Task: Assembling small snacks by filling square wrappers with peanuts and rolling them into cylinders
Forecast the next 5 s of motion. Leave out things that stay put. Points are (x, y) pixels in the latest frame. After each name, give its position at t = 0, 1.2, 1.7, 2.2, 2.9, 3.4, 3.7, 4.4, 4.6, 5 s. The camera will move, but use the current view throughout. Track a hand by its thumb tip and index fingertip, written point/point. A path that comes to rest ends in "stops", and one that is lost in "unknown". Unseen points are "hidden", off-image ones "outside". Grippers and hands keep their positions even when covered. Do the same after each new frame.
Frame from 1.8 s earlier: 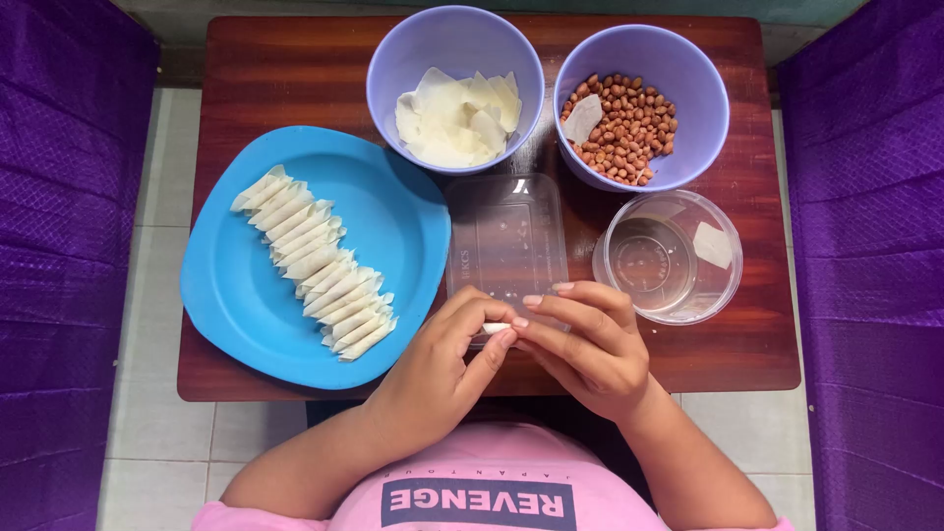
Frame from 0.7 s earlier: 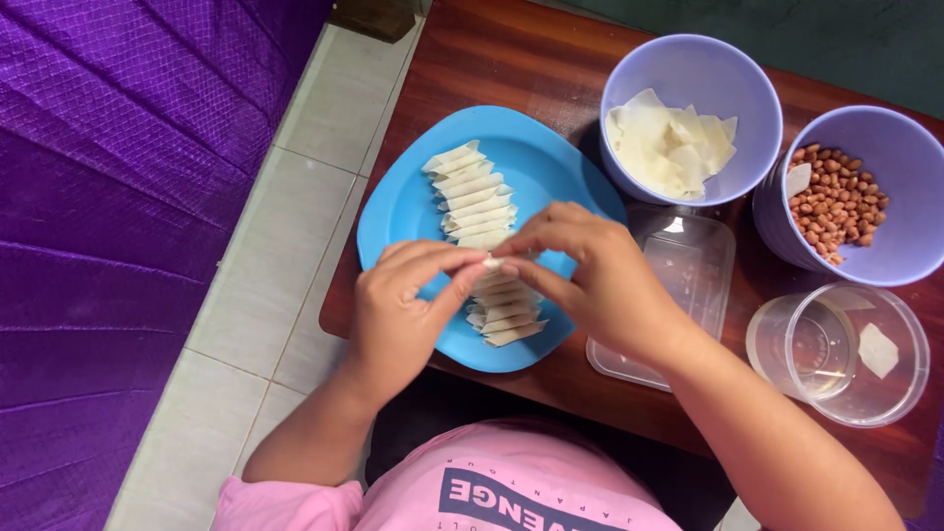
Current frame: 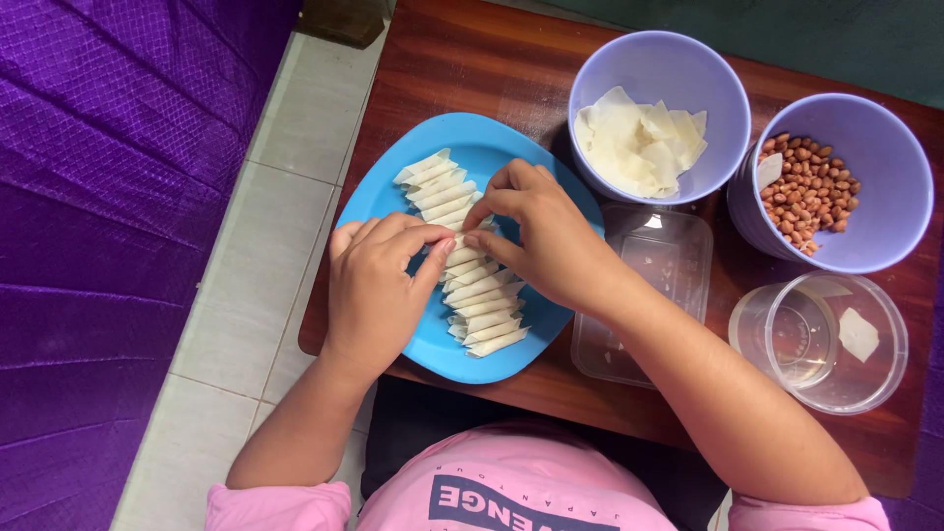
small white rolled snack: (460, 239) hidden hidden (480, 258) stops
thin white pastry wrapper: (769, 170) (769, 174) (833, 180) (716, 349) (643, 312) (638, 304) (633, 316) (618, 374) stops
left hand: (449, 240)/(450, 238) (750, 170)/(746, 155) (797, 177)/(805, 178) (703, 391)/(699, 383) (623, 363)/(636, 344) (640, 375)/(657, 339) (637, 373)/(661, 338) (614, 374)/(651, 324) (620, 378)/(658, 324) (625, 382)/(658, 323)
right hand: (469, 233)/(469, 228) (792, 197)/(791, 188) (855, 188)/(855, 181) (753, 347)/(746, 328) (676, 339)/(678, 308) (643, 357)/(660, 321) (639, 355)/(652, 337) (626, 400)/(647, 357) (658, 382)/(651, 374) (660, 371)/(649, 365)

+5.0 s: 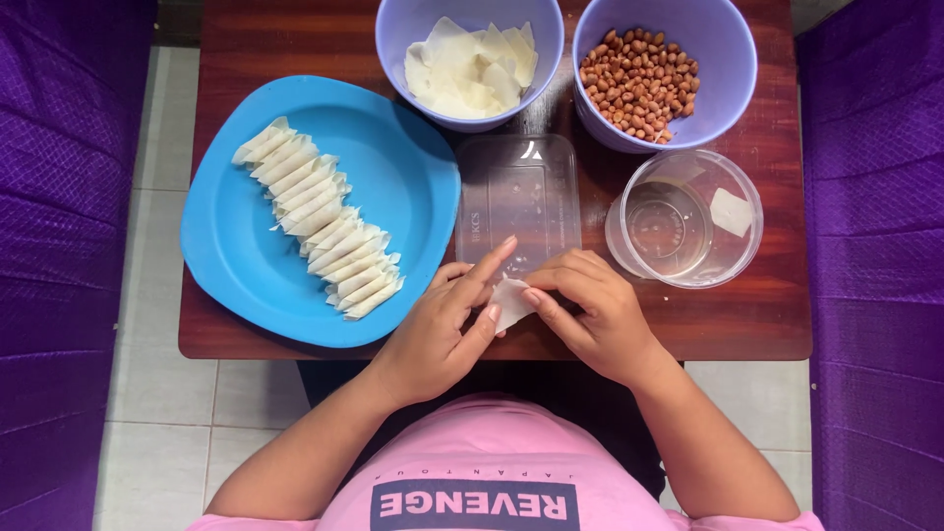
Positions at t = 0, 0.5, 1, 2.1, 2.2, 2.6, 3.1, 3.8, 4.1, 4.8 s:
thin white pastry wrapper: (510, 302) (520, 309) (518, 244) (514, 248) (527, 246) (506, 248) (506, 248) (506, 248) (507, 244) (511, 235)
left hand: (498, 309)/(513, 243) (502, 303)/(521, 287) (496, 235)/(507, 223) (528, 281)/(527, 241) (547, 271)/(547, 235) (611, 89)/(613, 106) (622, 81)/(619, 102) (624, 80)/(628, 103) (647, 119)/(679, 109) (511, 300)/(510, 268)
right hand: (527, 289)/(519, 286) (530, 308)/(530, 306) (538, 276)/(527, 267) (560, 311)/(541, 279) (611, 296)/(598, 258) (667, 111)/(648, 94) (659, 101)/(665, 117) (659, 84)/(667, 105) (733, 107)/(745, 113) (518, 283)/(520, 270)

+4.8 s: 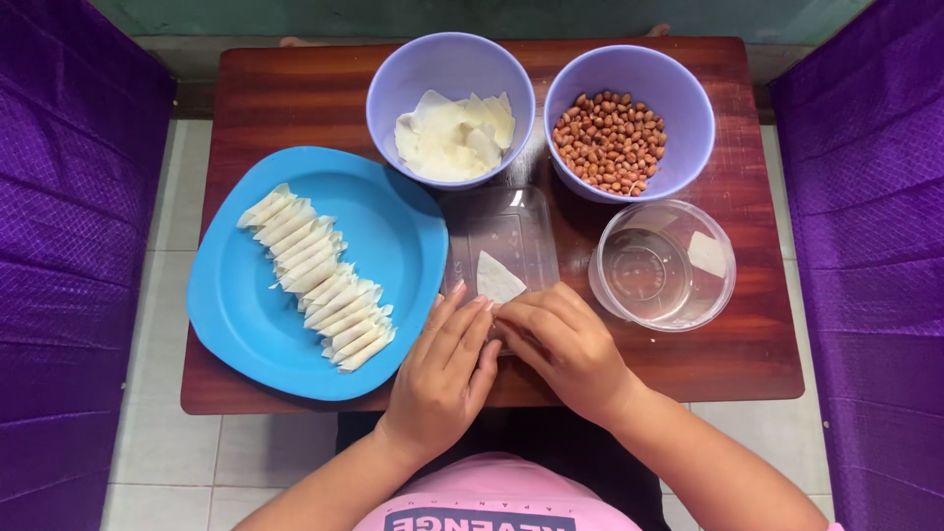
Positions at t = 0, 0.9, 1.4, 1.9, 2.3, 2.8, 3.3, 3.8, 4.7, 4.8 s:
thin white pastry wrapper: (497, 280) (505, 287) (505, 281) (508, 287) (515, 308) (510, 299) (510, 307) stops
clear rectangular plastic lid: (500, 265) (500, 265) (500, 265) (508, 280) (511, 298) stops
left hand: (495, 343)/(493, 312) (496, 334)/(484, 279) (489, 323)/(494, 281) (500, 340)/(496, 289) (499, 369)/(498, 323) (501, 336)/(507, 306) (501, 349)/(501, 316) (495, 342)/(504, 321) (500, 343)/(498, 338) (499, 342)/(499, 338)
right hand: (500, 326)/(501, 314) (501, 317)/(500, 303) (503, 316)/(500, 303) (504, 325)/(499, 305) (515, 348)/(509, 328) stops

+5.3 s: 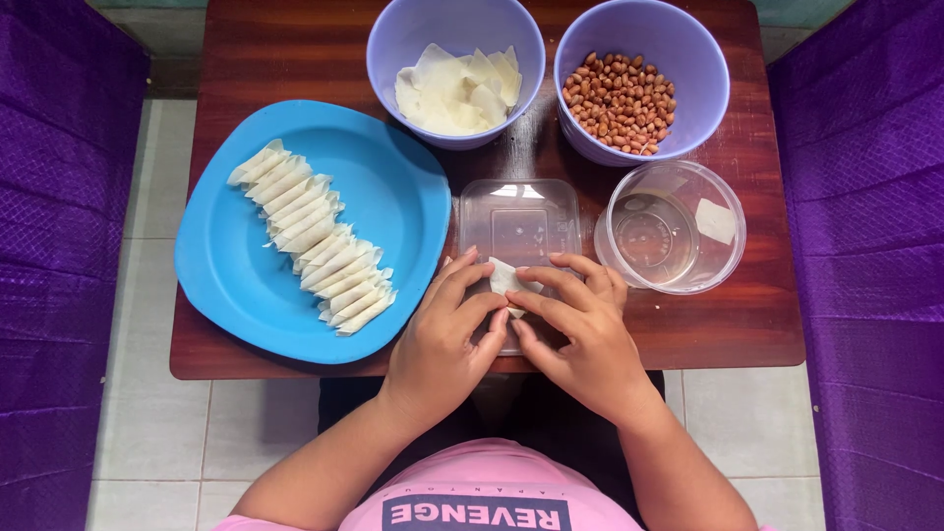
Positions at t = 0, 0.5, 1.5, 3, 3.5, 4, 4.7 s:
right hand: (512, 322)/(506, 302) (519, 312)/(509, 302) (519, 311)/(519, 302) stops

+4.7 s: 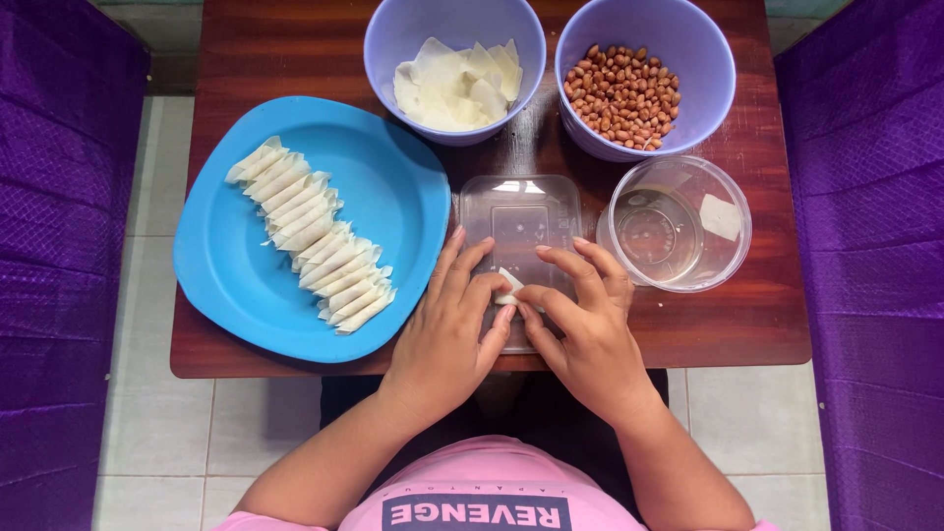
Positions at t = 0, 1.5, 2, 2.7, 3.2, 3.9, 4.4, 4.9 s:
left hand: (509, 309)/(504, 291) (511, 306)/(502, 284) (512, 309)/(516, 286) (512, 313)/(521, 297) stops
right hand: (525, 303)/(519, 298) (525, 302)/(522, 295) (527, 301)/(522, 292) (528, 299)/(528, 292) (643, 288)/(663, 270) (632, 282)/(666, 297) (659, 288)/(656, 276) (551, 304)/(521, 285)

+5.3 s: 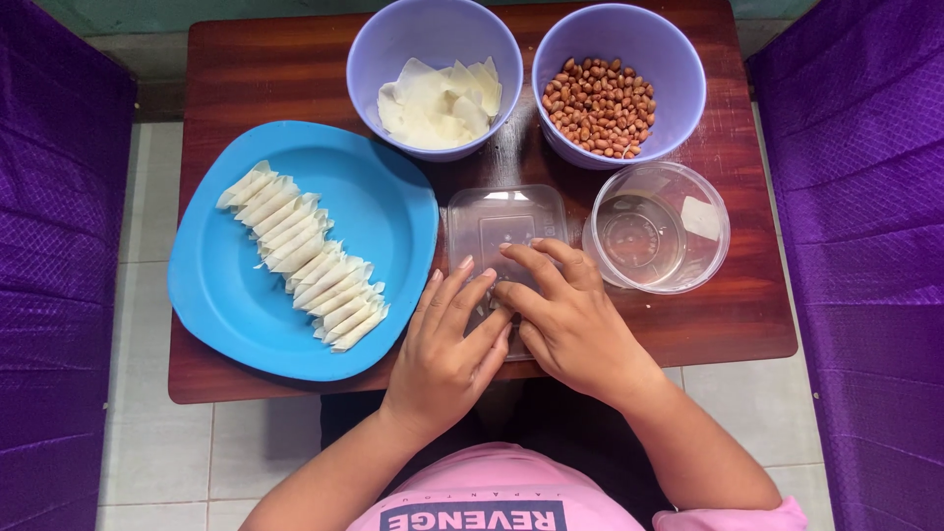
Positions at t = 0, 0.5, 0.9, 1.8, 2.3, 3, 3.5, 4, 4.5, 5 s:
thin white pastry wrapper: (500, 304) (502, 299) (504, 298) (509, 305) (512, 302) (513, 304) (521, 322) (525, 332) (519, 334) (501, 356)
left hand: (507, 323)/(512, 309) (509, 322)/(512, 308) (509, 322)/(514, 306) (508, 319)/(511, 305) (507, 319)/(508, 294) (510, 321)/(508, 282) (509, 333)/(516, 317) (514, 343)/(515, 331) (508, 343)/(511, 331) (490, 366)/(485, 353)
right hand: (528, 313)/(498, 294) (533, 314)/(507, 290) (529, 315)/(507, 296) (520, 314)/(523, 306) (525, 310)/(524, 301) (527, 312)/(526, 301) (525, 329)/(520, 317) (531, 331)/(517, 324) (525, 341)/(524, 326) (505, 369)/(498, 345)

